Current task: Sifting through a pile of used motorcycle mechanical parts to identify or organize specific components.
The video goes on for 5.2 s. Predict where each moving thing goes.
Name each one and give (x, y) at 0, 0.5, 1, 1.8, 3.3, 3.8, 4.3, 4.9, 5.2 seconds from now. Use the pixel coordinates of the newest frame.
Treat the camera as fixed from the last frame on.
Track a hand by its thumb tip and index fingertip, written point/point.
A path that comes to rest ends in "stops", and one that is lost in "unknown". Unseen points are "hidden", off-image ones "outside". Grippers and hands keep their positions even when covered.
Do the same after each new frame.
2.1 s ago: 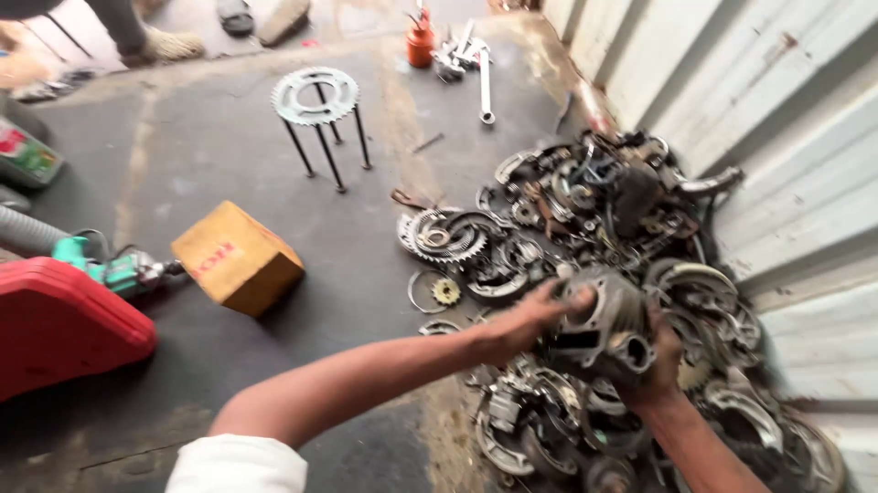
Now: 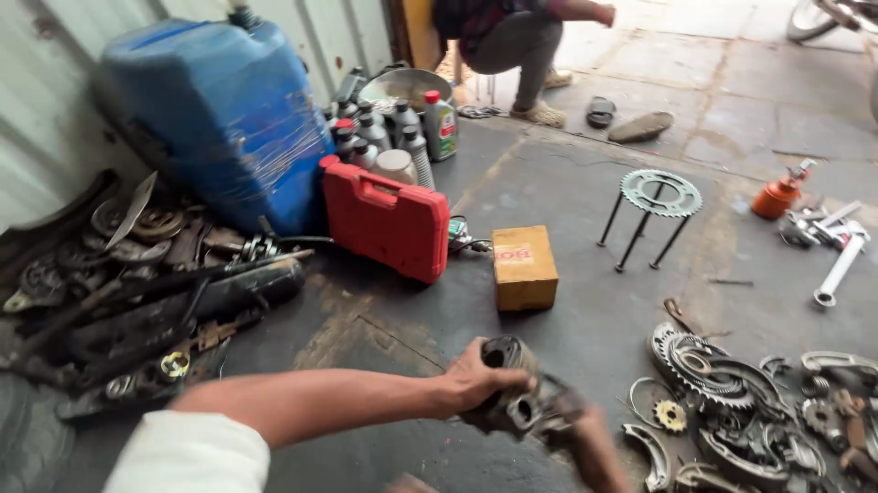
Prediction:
engine cylinder head: (524, 397) (461, 447) (372, 380) (220, 238) (220, 238) hidden hidden hidden hidden
left hand: (525, 377)/(496, 351) (469, 453)/(465, 409) (351, 369)/(341, 352) (242, 273)/(225, 252) (447, 363)/(448, 343) outside outside outside outside

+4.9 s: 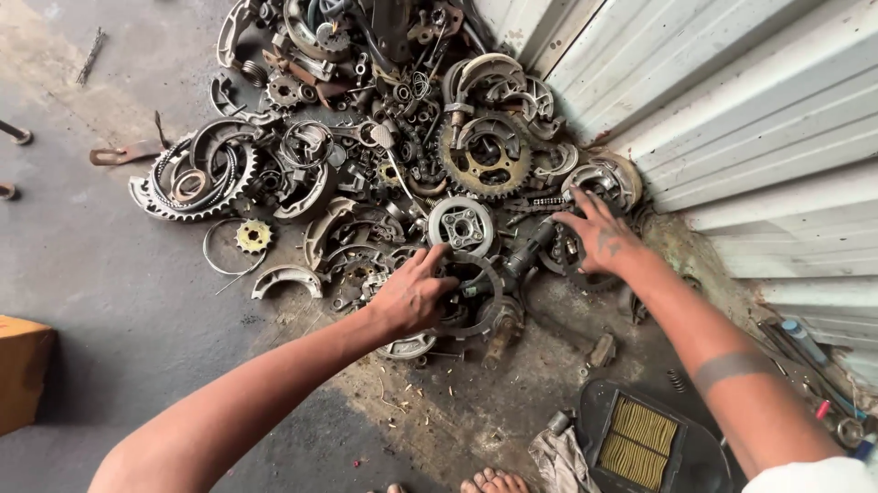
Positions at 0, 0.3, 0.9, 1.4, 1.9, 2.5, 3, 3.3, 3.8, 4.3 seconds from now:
dark rear sprocket: (587, 253) (603, 264) (598, 243) stops
dark clutch friction ring: (464, 294) (457, 293) (454, 301) (445, 318) (436, 334) stops
round silver clutch plate: (461, 227) (461, 227) (461, 227) (462, 245) (426, 287) (508, 205) (295, 265) (178, 411) (200, 448) (157, 471)
small grey carburetor body: hidden hidden hidden (364, 300) (364, 300) (364, 300) (364, 300) (364, 300) (355, 292) (302, 346)
left hand: (435, 305)/(455, 281) (435, 306)/(451, 278) (431, 315)/(445, 281) (439, 332)/(450, 298) (394, 331)/(410, 298) (376, 321)/(404, 287) (371, 228)/(347, 182) (263, 342)/(251, 325) (265, 392)/(257, 375) (209, 391)/(256, 354)
right hand: (583, 270)/(555, 216) (611, 266)/(600, 227) (486, 239)/(490, 205) (457, 291)/(467, 238) (450, 297)/(415, 247) (530, 218)/(528, 161) (382, 229)/(383, 180) (360, 346)/(313, 298) (347, 315)/(338, 290) (270, 393)/(281, 356)

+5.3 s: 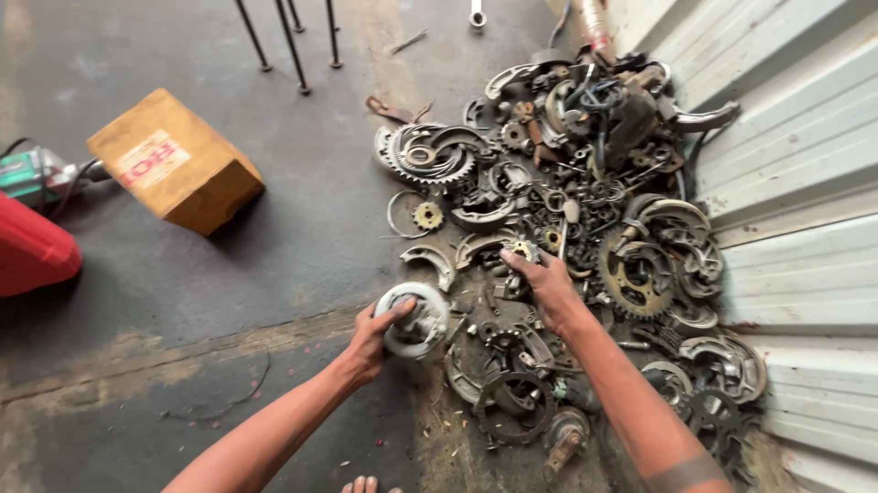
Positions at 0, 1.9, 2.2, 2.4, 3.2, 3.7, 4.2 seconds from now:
round silver clutch plate: (412, 319) (218, 432) (149, 432) outside outside hidden hidden
small grey carburetor body: (416, 323) (262, 361) (201, 373) outside hidden hidden hidden
left hand: (408, 303)/(410, 297) (206, 446)/(234, 426) (127, 443)/(153, 447) outside outside (283, 285)/(279, 207) (397, 224)/(417, 180)
right hand: (505, 258)/(513, 254) (305, 322)/(279, 319) unknown

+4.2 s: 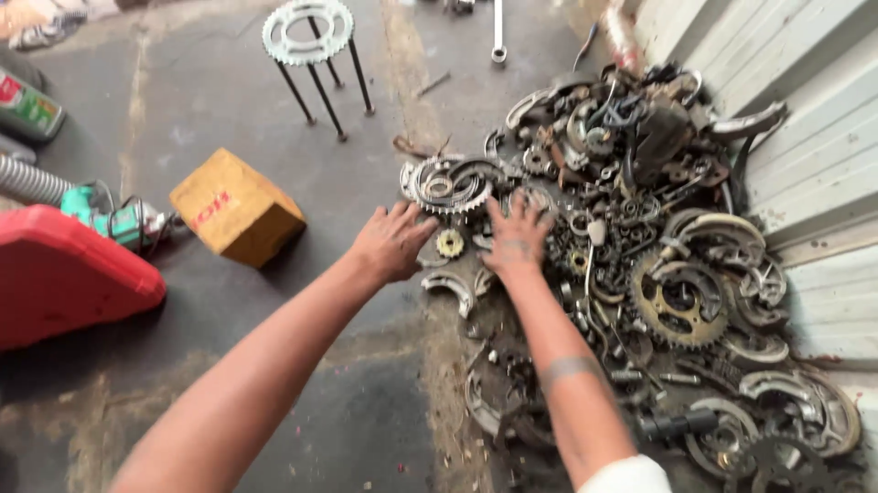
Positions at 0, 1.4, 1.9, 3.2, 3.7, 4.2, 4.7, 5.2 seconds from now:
large silver rear sprocket: (450, 185) (444, 274) (436, 267) (443, 270) (439, 270) (448, 255) (494, 232) (530, 253)
coiled metal cable: (444, 181) (416, 262) (422, 279) (433, 229) (478, 115) stops
left hand: (415, 266)/(432, 223) (406, 294)/(418, 282) (404, 305)/(435, 267) (396, 250)/(397, 234) (399, 262)/(354, 251) (397, 240)/(383, 233) (433, 207)/(436, 200) (441, 225)/(448, 212)
right hand: (481, 251)/(491, 197) (487, 280)/(491, 245) (456, 291)/(434, 239) (471, 209)/(467, 203) (455, 217)/(470, 199) (509, 208)/(508, 208) (514, 207)/(517, 190) (518, 243)/(521, 231)

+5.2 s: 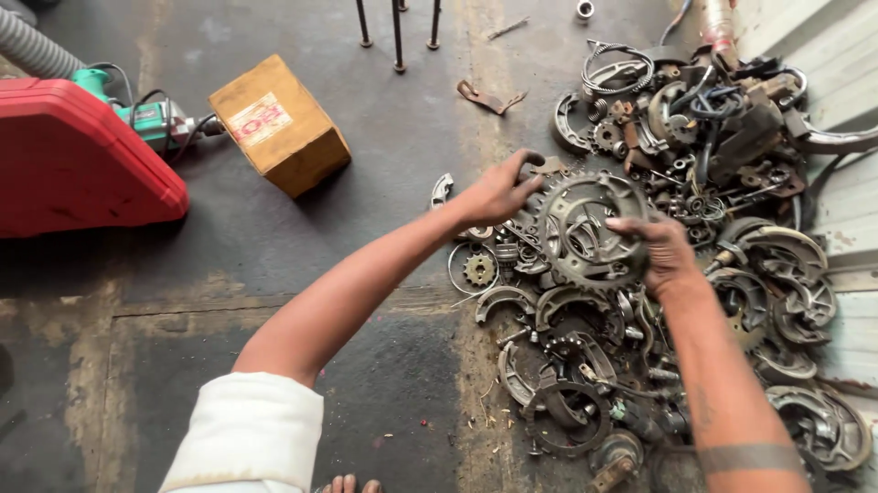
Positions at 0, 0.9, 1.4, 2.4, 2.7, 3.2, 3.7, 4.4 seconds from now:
large silver rear sprocket: (593, 230) (606, 221) (552, 243) (520, 248) (510, 244) (487, 239) (487, 243) (427, 214)
curved silver brake shoe: (442, 193) (511, 210) (534, 257) (501, 261) (492, 262) (479, 272) (474, 276) (405, 249)
left hand: (532, 184)/(540, 170) (506, 163)/(530, 187) (549, 216)/(557, 231) (521, 214)/(531, 237) (496, 213)/(517, 228) (497, 245)/(491, 218) (486, 247)/(470, 227) (422, 210)/(411, 197)
right hand: (615, 222)/(613, 209) (640, 219)/(638, 204) (572, 217)/(596, 196) (531, 232)/(539, 181) (504, 262)/(519, 182) (489, 233)/(490, 183) (463, 207)/(528, 181) (506, 240)/(515, 217)

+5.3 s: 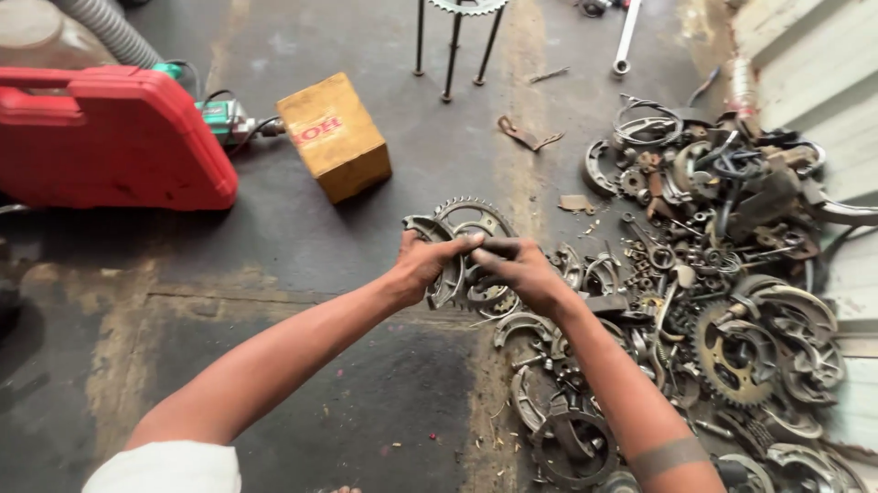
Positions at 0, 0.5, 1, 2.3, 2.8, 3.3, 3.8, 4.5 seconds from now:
large silver rear sprocket: (472, 249) (442, 251) (444, 249) (463, 275) (474, 283) (470, 287) (478, 296) (479, 299)
curved silver brake shoe: (439, 257) (418, 252) (414, 250) (434, 272) (449, 280) (446, 282) (450, 290) (447, 292)
thin wire ring: (497, 297) (499, 304) (598, 193) (624, 133) stops
small yellowish sprocket: (503, 306) (503, 306) (503, 306) (503, 306) (530, 272) (622, 285) (665, 291) hidden
left hand: (474, 239)/(450, 242) (446, 237)/(415, 240) (442, 235)/(407, 236) (463, 265)/(451, 269) (476, 272)/(463, 275) (475, 277)/(461, 280) (481, 287)/(467, 289) (478, 290)/(465, 291)
right hand: (475, 257)/(468, 252) (515, 289)/(511, 270) (618, 216)/(616, 215) (579, 277)/(582, 256) (518, 273)/(530, 257) (624, 270)/(606, 255) (666, 271)/(656, 273) (605, 321)/(597, 301)

